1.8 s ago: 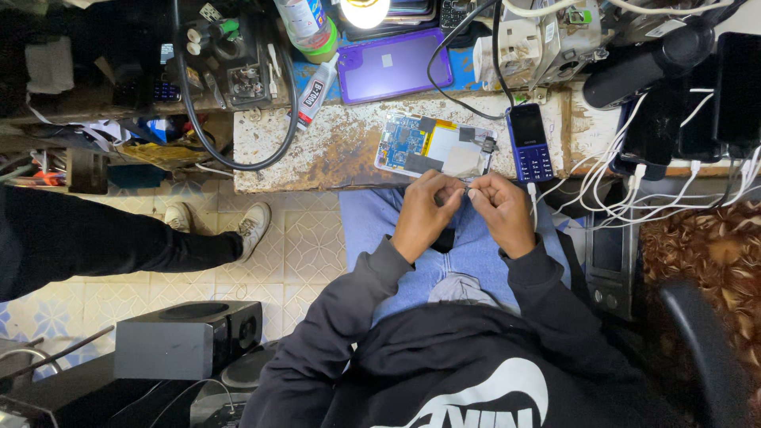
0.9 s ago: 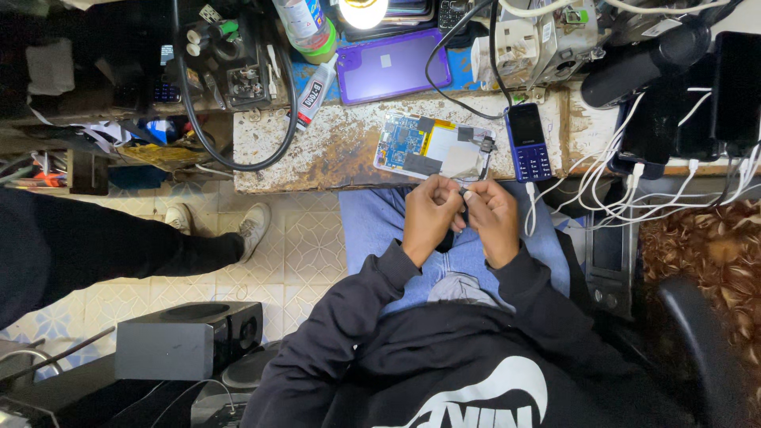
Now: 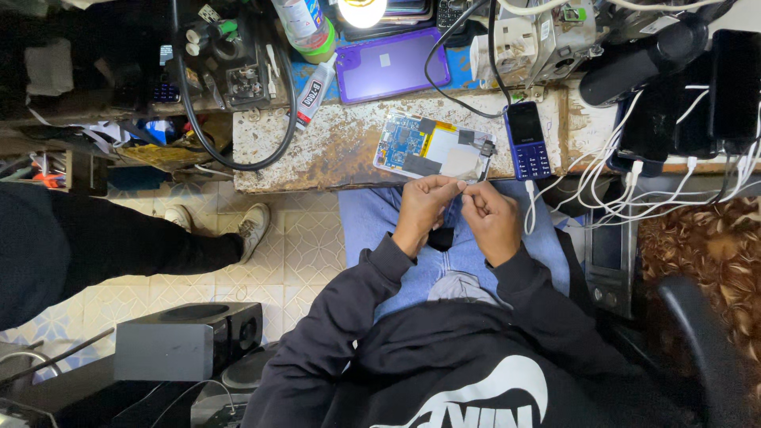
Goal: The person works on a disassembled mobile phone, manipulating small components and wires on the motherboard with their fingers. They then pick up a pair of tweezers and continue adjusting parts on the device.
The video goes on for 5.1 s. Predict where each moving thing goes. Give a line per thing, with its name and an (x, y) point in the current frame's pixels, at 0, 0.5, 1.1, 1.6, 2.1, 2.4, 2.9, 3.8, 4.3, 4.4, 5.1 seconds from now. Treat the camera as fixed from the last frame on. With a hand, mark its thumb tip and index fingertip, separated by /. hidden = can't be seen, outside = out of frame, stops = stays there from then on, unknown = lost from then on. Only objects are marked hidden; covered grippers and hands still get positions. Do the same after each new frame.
right hand: (468, 199)/(463, 196) (472, 199)/(468, 198) (475, 188)/(469, 183) (471, 192)/(469, 188) (472, 191)/(469, 190) (472, 194)/(468, 192) (473, 195)/(471, 190) (469, 187)/(466, 194) (471, 187)/(468, 195) (471, 188)/(468, 194) (484, 181)/(478, 188)

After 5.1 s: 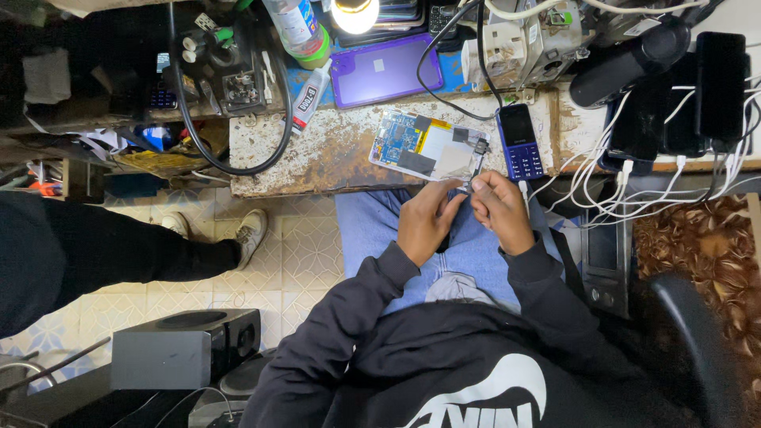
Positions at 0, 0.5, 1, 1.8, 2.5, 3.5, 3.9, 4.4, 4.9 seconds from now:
left hand: (464, 197)/(460, 182) (459, 194)/(459, 190) (460, 197)/(460, 195) (456, 197)/(457, 197) (459, 206)/(460, 206) (457, 199)/(458, 195) (453, 197)/(457, 194) (447, 194)/(453, 188) (459, 193)/(456, 198)
right hand: (476, 181)/(470, 188) (476, 180)/(469, 191) (466, 194)/(464, 194) (467, 202)/(465, 200) (470, 196)/(467, 195) (466, 198)/(464, 195) (466, 200)/(463, 197) (473, 194)/(471, 191) (470, 191)/(468, 186)

